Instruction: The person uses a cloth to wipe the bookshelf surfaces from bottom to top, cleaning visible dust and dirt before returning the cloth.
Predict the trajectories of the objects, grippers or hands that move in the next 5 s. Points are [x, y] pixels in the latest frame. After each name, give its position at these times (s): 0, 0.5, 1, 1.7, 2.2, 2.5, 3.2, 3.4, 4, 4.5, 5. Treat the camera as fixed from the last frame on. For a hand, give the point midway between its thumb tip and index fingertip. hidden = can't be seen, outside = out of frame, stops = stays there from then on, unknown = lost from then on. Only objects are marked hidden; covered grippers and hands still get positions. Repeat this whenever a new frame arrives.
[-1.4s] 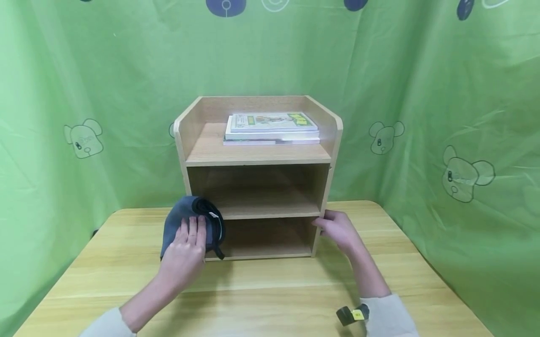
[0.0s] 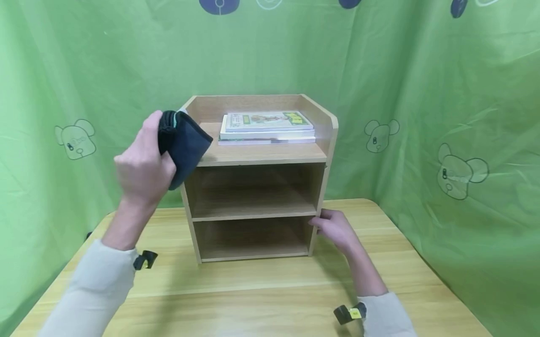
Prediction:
dark blue-gray cloth: [182, 147] [181, 154] [180, 159] [185, 179] [191, 225] [189, 241] [192, 270] [192, 272] [197, 269] [236, 267] [289, 263]
left hand: [172, 129] [210, 149] [199, 160] [196, 184] [204, 226] [206, 239] [211, 273] [212, 275] [219, 266] [259, 264] [308, 262]

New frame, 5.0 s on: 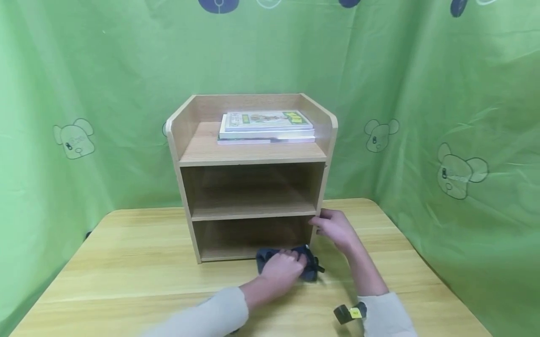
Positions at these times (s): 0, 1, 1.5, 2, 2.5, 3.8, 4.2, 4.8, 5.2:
dark blue-gray cloth: [289, 263] [251, 265] [212, 267] [226, 267] [288, 263] [214, 268] [205, 250] [192, 230] [197, 228]
left hand: [308, 262] [267, 267] [231, 267] [244, 269] [304, 266] [232, 267] [223, 250] [217, 229] [221, 226]

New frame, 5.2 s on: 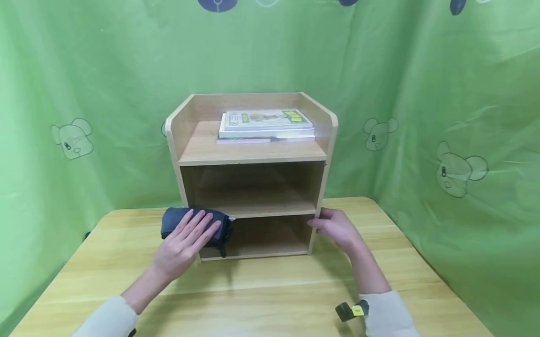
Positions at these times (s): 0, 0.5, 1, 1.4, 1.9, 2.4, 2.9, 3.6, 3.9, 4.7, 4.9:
dark blue-gray cloth: [197, 227] [240, 227] [288, 223] [288, 223] [261, 223] [208, 226] [202, 229] [260, 223] [284, 222] [275, 222] [254, 223]
left hand: [221, 226] [267, 223] [318, 219] [319, 219] [290, 222] [241, 226] [232, 228] [290, 221] [314, 219] [302, 220] [283, 222]

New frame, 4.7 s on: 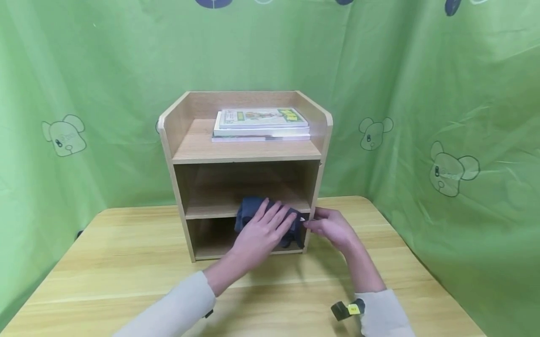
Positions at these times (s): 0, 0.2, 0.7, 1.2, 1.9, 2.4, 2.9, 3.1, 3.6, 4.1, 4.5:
dark blue-gray cloth: [270, 221] [249, 222] [205, 226] [198, 211] [177, 170] [235, 167] [297, 167] [300, 167] [288, 169] [229, 171] [179, 173]
left hand: [297, 219] [277, 221] [234, 224] [223, 209] [202, 167] [262, 162] [329, 162] [334, 162] [316, 167] [257, 168] [209, 172]

